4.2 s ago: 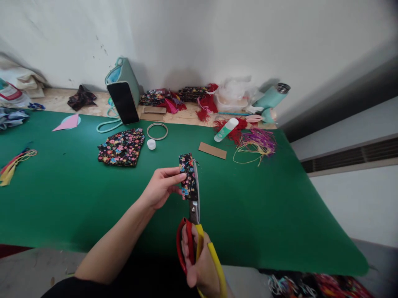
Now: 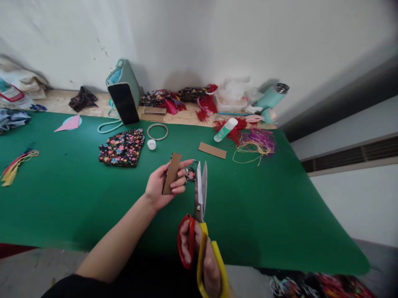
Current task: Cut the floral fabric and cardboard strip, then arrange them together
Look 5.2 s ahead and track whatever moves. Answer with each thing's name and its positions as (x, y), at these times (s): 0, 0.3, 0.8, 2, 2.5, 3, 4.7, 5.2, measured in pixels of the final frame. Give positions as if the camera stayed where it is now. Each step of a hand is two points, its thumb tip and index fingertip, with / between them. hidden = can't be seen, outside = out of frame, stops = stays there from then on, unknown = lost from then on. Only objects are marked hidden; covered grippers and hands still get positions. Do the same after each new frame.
floral fabric-covered cardboard strip: (172, 174) (178, 171) (181, 170) (182, 171) (183, 170) (183, 171) (191, 177) (191, 180)
left hand: (173, 164)/(191, 162) (179, 169)/(183, 160) (185, 168)/(180, 161) (187, 170)/(185, 165) (185, 168)/(183, 163) (184, 168)/(183, 163) (192, 172)/(188, 175) (193, 176)/(187, 179)

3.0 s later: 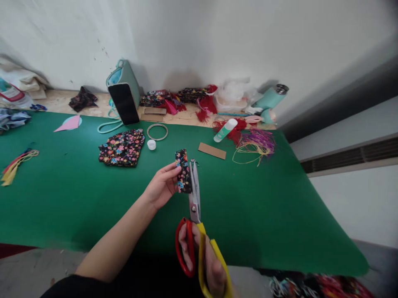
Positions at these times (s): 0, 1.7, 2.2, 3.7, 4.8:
floral fabric-covered cardboard strip: (183, 171) (191, 178) (190, 180) (191, 184) (181, 178)
left hand: (183, 168)/(182, 164) (192, 173)/(188, 175) (192, 176)/(187, 179) (192, 177)/(185, 182) (184, 171)/(191, 177)
right hand: (219, 265)/(182, 238) (198, 253)/(183, 228) (204, 254)/(186, 232) (178, 243)/(186, 243) (223, 271)/(180, 231)

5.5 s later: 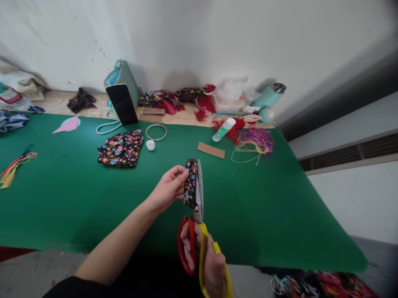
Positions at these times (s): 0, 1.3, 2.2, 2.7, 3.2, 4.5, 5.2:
floral fabric-covered cardboard strip: (191, 183) (190, 184) (191, 185) (191, 186) (192, 187) (181, 177) (180, 179)
scissors with red and yellow handles: (198, 218) (196, 215) (199, 216) (199, 215) (200, 216) (207, 212) (205, 213)
left hand: (192, 171)/(185, 177) (192, 174)/(183, 177) (192, 174)/(185, 177) (194, 176)/(186, 178) (193, 176)/(187, 178) (181, 181)/(188, 162) (179, 168)/(190, 164)
right hand: (227, 260)/(182, 234) (185, 254)/(191, 241) (229, 272)/(183, 235) (209, 243)/(197, 247) (202, 237)/(194, 244) (221, 238)/(195, 237) (215, 237)/(192, 238)

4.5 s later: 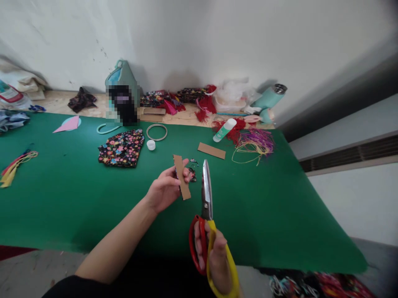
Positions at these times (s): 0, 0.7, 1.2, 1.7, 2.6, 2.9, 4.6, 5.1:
floral fabric-covered cardboard strip: (182, 177) (181, 180) (181, 177) (183, 177) (177, 170) (172, 169) (176, 168) (175, 169)
scissors with red and yellow handles: (207, 213) (205, 214) (206, 213) (205, 212) (206, 211) (203, 213) (198, 216) (198, 215)
left hand: (181, 182)/(188, 163) (180, 168)/(190, 164) (181, 164)/(191, 162) (186, 171)/(187, 161) (185, 170)/(180, 169) (178, 172)/(175, 163) (180, 169)/(185, 163) (180, 170)/(184, 163)
right hand: (221, 238)/(195, 238) (215, 238)/(192, 238) (227, 256)/(191, 232) (227, 255)/(190, 234) (228, 259)/(191, 232) (219, 264)/(188, 229) (212, 278)/(183, 228) unknown

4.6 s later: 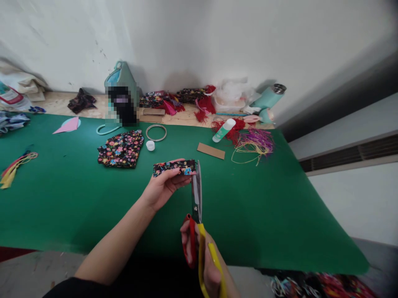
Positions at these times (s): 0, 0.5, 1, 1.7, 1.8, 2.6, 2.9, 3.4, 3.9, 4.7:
floral fabric-covered cardboard strip: (175, 168) (174, 169) (175, 169) (175, 169) (175, 170) (177, 170) (174, 166) (163, 162) (173, 158) (173, 163)
scissors with red and yellow handles: (197, 216) (198, 216) (198, 215) (200, 217) (199, 216) (200, 213) (202, 211) (207, 199) (206, 203) (200, 208)
left hand: (179, 169)/(184, 164) (180, 171)/(183, 163) (180, 170)/(184, 165) (181, 171)/(185, 163) (181, 171)/(184, 163) (184, 171)/(186, 167) (180, 168)/(177, 167) (167, 162)/(164, 162) (173, 162)/(179, 156) (170, 164)/(182, 160)

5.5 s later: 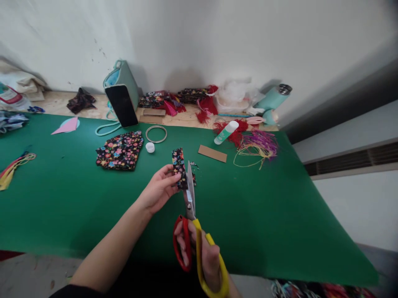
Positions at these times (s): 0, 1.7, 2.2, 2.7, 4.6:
scissors with red and yellow handles: (191, 213) hidden hidden (193, 227) (195, 219)

